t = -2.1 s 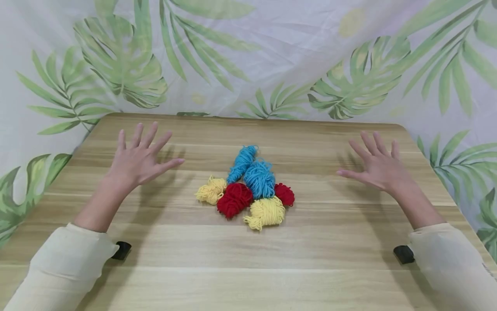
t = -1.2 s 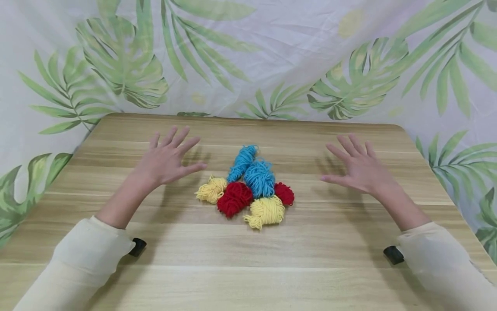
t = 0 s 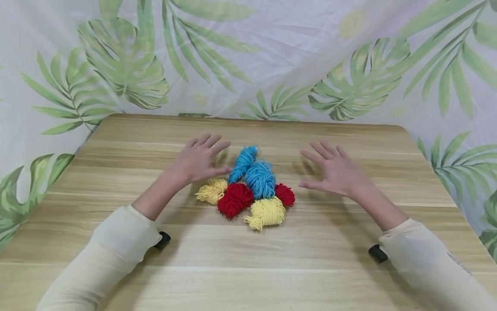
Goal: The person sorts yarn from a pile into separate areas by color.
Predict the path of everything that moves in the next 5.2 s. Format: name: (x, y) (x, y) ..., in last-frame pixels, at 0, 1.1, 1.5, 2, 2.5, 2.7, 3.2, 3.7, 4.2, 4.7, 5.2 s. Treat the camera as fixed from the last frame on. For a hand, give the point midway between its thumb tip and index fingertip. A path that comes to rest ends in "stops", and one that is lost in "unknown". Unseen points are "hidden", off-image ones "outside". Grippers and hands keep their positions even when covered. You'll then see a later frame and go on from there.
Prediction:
slim blue yarn bundle: (243, 162) (244, 163) (243, 162) (243, 161) (240, 153) (237, 150) (225, 148) (210, 150) (191, 154) (174, 157) (160, 160)
left hand: (222, 156) (241, 160) (239, 159) (237, 158) (233, 150) (230, 147) (218, 145) (203, 147) (185, 151) (168, 153) (155, 156)
right hand: (291, 166) (280, 167) (275, 168) (272, 167) (268, 167) (266, 168) (260, 168) (254, 170) (251, 172) stops

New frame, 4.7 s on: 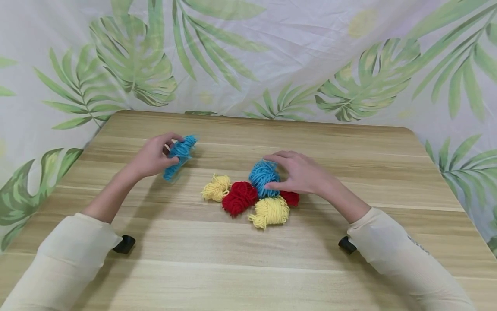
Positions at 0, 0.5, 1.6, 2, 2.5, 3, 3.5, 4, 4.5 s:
slim blue yarn bundle: (180, 154) (167, 156) (157, 165) stops
round blue yarn ball: (265, 179) (265, 179) (265, 179) (265, 179) (265, 179) (263, 178) (262, 173) (258, 169) (248, 165)
left hand: (175, 150) (161, 152) (153, 159) (149, 161) stops

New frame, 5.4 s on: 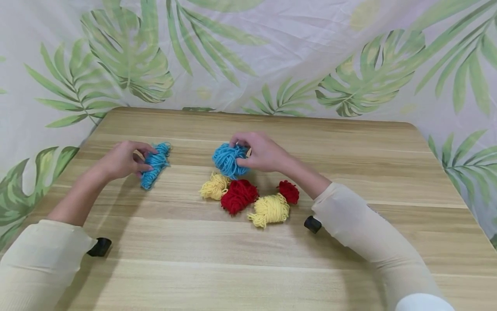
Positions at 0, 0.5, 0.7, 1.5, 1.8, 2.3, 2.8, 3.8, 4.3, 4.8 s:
round blue yarn ball: (231, 160) (223, 159) (219, 159) (208, 160) (207, 159) (201, 158) (193, 160) (180, 157) stops
right hand: (226, 156) (218, 154) (214, 154) (203, 155) (202, 154) (196, 153) (188, 155) (175, 151) stops

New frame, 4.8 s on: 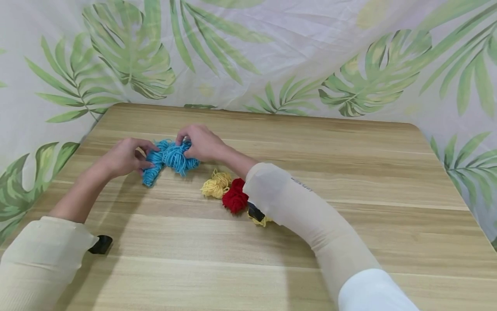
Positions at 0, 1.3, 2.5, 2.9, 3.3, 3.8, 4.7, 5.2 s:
left hand: (149, 160) (149, 160) (150, 158) (151, 158) (150, 157) (152, 152) (182, 142) (194, 147)
right hand: (175, 151) (168, 154) (194, 151) (213, 153) (231, 161) (250, 167) (268, 176) (273, 182)

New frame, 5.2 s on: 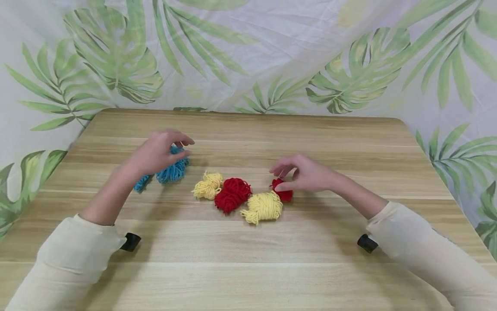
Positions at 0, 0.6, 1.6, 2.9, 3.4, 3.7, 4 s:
small red yarn ball: (282, 190) (281, 188) (284, 175) (288, 150) (286, 142) (285, 139) (283, 137)
left hand: (185, 150) (195, 157) (211, 166) (224, 181) (226, 190) (225, 194) (225, 197)
right hand: (265, 181) (271, 189) (276, 176) (280, 152) (278, 144) (277, 141) (274, 139)

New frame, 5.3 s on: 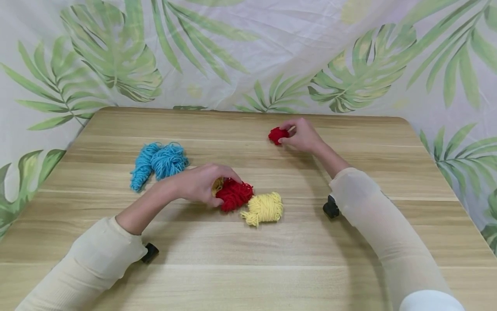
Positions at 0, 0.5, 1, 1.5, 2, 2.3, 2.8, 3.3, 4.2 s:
large red yarn ball: (235, 194) (236, 192) (241, 183) (245, 168) (243, 151) (242, 144) (245, 139) (248, 137) (254, 133)
left hand: (223, 193) (225, 191) (229, 184) (232, 168) (230, 153) (230, 145) (234, 140) unknown
right hand: (271, 137) (270, 137) (271, 137) (273, 138) (273, 138) (273, 138) (276, 138) (279, 141) (273, 158)

